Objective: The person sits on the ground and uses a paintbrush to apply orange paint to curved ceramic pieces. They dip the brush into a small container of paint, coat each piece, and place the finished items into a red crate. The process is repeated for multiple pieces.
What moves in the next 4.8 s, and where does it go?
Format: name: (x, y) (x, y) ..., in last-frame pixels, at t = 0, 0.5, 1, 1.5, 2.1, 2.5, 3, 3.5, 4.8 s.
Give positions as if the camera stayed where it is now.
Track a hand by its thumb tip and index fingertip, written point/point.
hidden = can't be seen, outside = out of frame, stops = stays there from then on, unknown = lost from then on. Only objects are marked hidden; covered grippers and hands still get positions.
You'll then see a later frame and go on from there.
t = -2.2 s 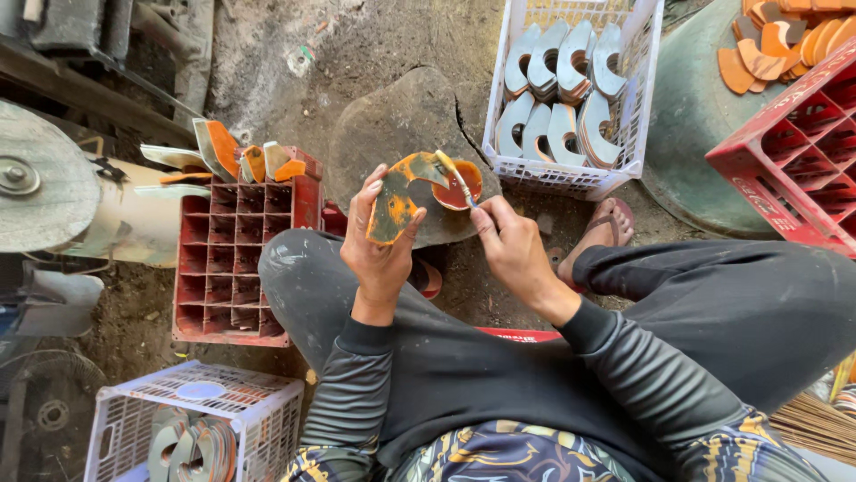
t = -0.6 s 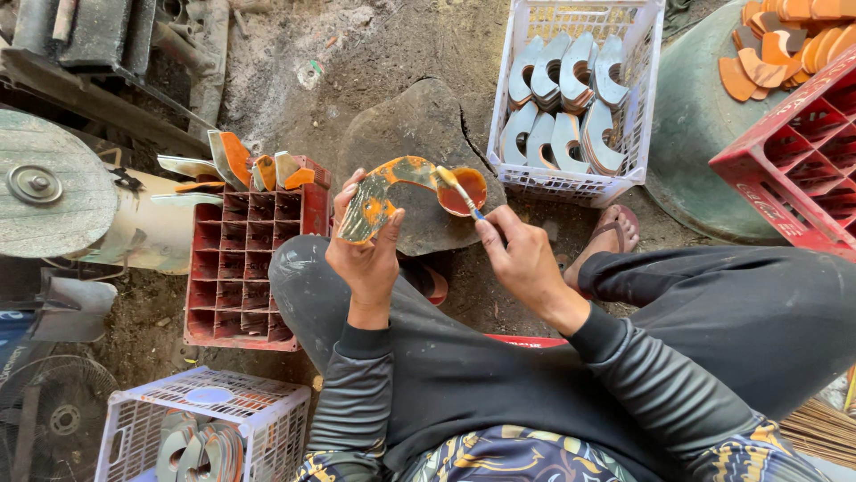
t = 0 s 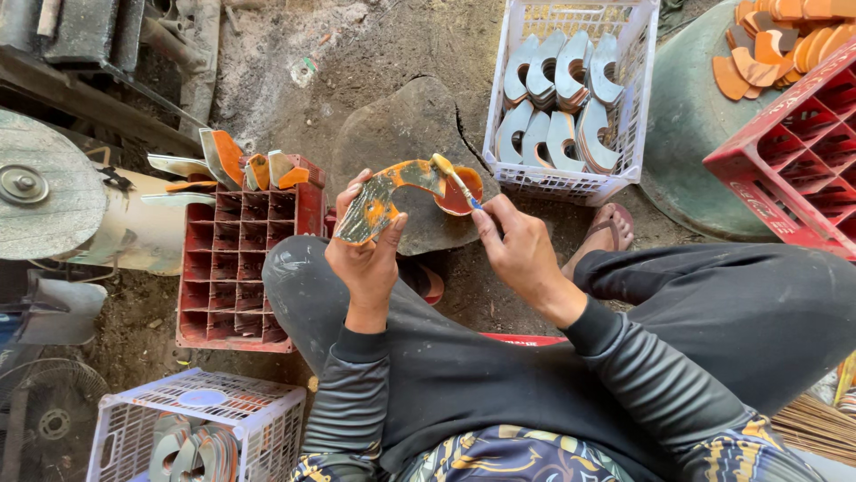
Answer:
curved grey and orange piece: (380, 191) (373, 189) (369, 188) (378, 193) (403, 196) (358, 187) (118, 235) (139, 225) (174, 231)
small paintbrush with blue handle: (461, 186) (463, 195) (448, 208) (460, 193) (464, 194) (442, 200) (457, 179) (454, 190) (456, 196)
left hand: (405, 216)/(368, 185) (397, 213)/(359, 184) (391, 214)/(352, 182) (402, 220)/(364, 185) (419, 226)/(383, 188) (378, 211)/(332, 177) (133, 229)/(101, 225) (139, 216)/(115, 234) (157, 222)/(155, 228)
right hand: (475, 218)/(482, 218) (480, 222)/(488, 223) (468, 237)/(475, 234) (475, 222)/(482, 223) (476, 224)/(484, 225) (462, 223)/(471, 222) (473, 210)/(486, 207) (468, 219)/(482, 217) (470, 222)/(483, 217)

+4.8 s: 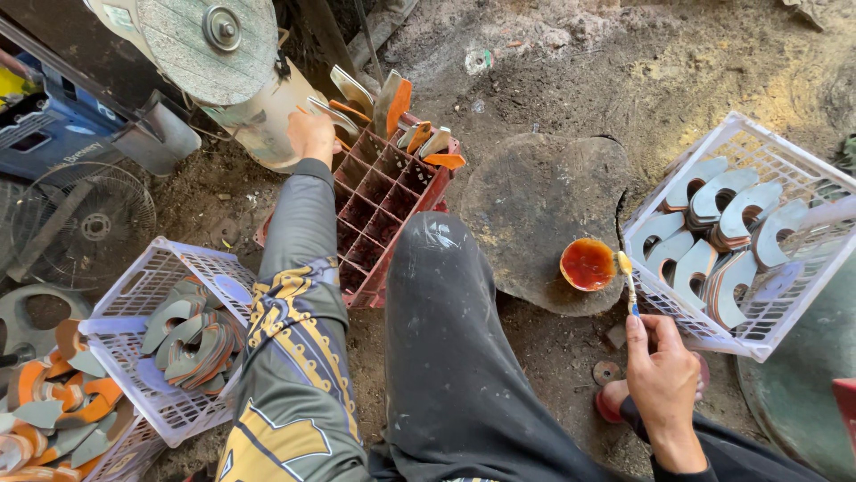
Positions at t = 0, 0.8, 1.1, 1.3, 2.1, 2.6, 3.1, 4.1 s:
curved grey and orange piece: (328, 133) (327, 136) (323, 126) (323, 126) (327, 133) (325, 128) (324, 129) (348, 122)
small paintbrush with blue handle: (630, 285) (633, 287) (636, 284) (636, 287) (625, 289) (624, 288) (624, 289) (694, 298)
left hand: (319, 116)/(311, 119) (314, 105)/(308, 110) (320, 132)/(296, 136) (323, 138)/(297, 124) (324, 125)/(311, 117) (317, 119)/(312, 118) (314, 115)/(303, 120) (546, 226)/(520, 157)
right hand: (632, 319)/(641, 319) (634, 320)/(642, 320) (637, 319)/(646, 320) (637, 322)/(646, 322) (627, 323)/(636, 321) (627, 323)/(634, 322) (626, 324)/(634, 322) (696, 339)/(691, 341)

